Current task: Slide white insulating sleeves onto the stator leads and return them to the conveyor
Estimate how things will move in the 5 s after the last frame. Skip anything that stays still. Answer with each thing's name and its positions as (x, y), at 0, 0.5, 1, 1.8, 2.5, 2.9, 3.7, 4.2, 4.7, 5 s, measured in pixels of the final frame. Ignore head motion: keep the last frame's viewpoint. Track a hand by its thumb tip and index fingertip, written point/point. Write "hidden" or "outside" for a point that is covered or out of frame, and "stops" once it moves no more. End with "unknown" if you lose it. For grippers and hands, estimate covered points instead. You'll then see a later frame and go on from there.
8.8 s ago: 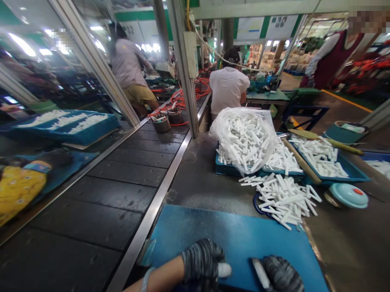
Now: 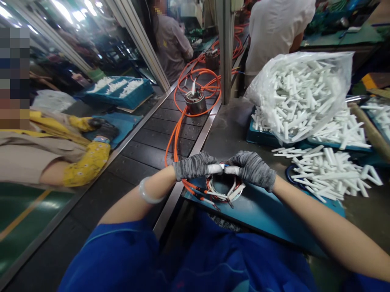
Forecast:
stator with orange cable: (223, 185) (224, 184) (224, 184) (221, 188) (220, 187) (224, 185) (228, 187) (236, 186) (238, 182) (238, 182)
white insulating sleeve: (216, 167) (220, 163) (219, 164) (214, 170) (212, 168) (224, 171) (220, 171) (227, 168) stops
white insulating sleeve: hidden hidden hidden hidden hidden hidden hidden hidden (274, 193) (266, 194)
left hand: (225, 170)/(216, 175) (224, 167)/(219, 165) (224, 168)/(224, 164) (200, 171)/(203, 168) unknown
right hand: (220, 168)/(224, 169) (230, 168)/(230, 166) (228, 169)/(229, 168) (217, 175)/(211, 160) (219, 170)/(216, 165) (257, 167)/(254, 163) (274, 160)/(269, 154) unknown

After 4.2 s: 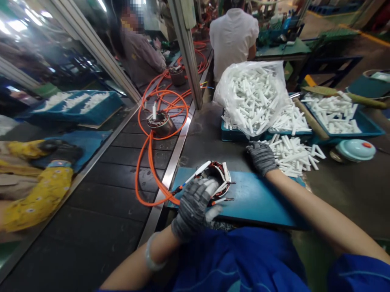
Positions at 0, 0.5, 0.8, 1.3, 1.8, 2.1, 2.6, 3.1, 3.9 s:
stator with orange cable: (213, 182) (216, 176) (216, 175) (213, 176) (214, 177) (214, 177) (215, 179) (213, 171) (213, 172)
white insulating sleeve: hidden (248, 181) (242, 184) (229, 176) (228, 181) (225, 181) (232, 178) (230, 166) (231, 166)
left hand: (221, 202)/(219, 182) (215, 192)/(218, 185) (216, 192)/(218, 182) (213, 195)/(220, 190) (216, 194)/(222, 188) (216, 194)/(222, 190) (215, 197)/(216, 181) (215, 193)/(220, 185) (209, 194)/(219, 187)

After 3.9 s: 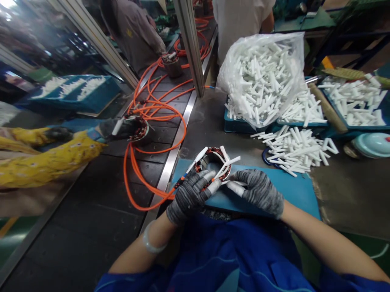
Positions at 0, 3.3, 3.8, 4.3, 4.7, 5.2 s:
stator with orange cable: (213, 167) (61, 218) stops
white insulating sleeve: (200, 154) (25, 220) (25, 220) (25, 220) hidden hidden
left hand: (209, 189)/(220, 182) (231, 210)/(232, 201) (232, 213)/(229, 204) (231, 210)/(230, 204) (231, 208)/(230, 204) (230, 206)/(230, 204)

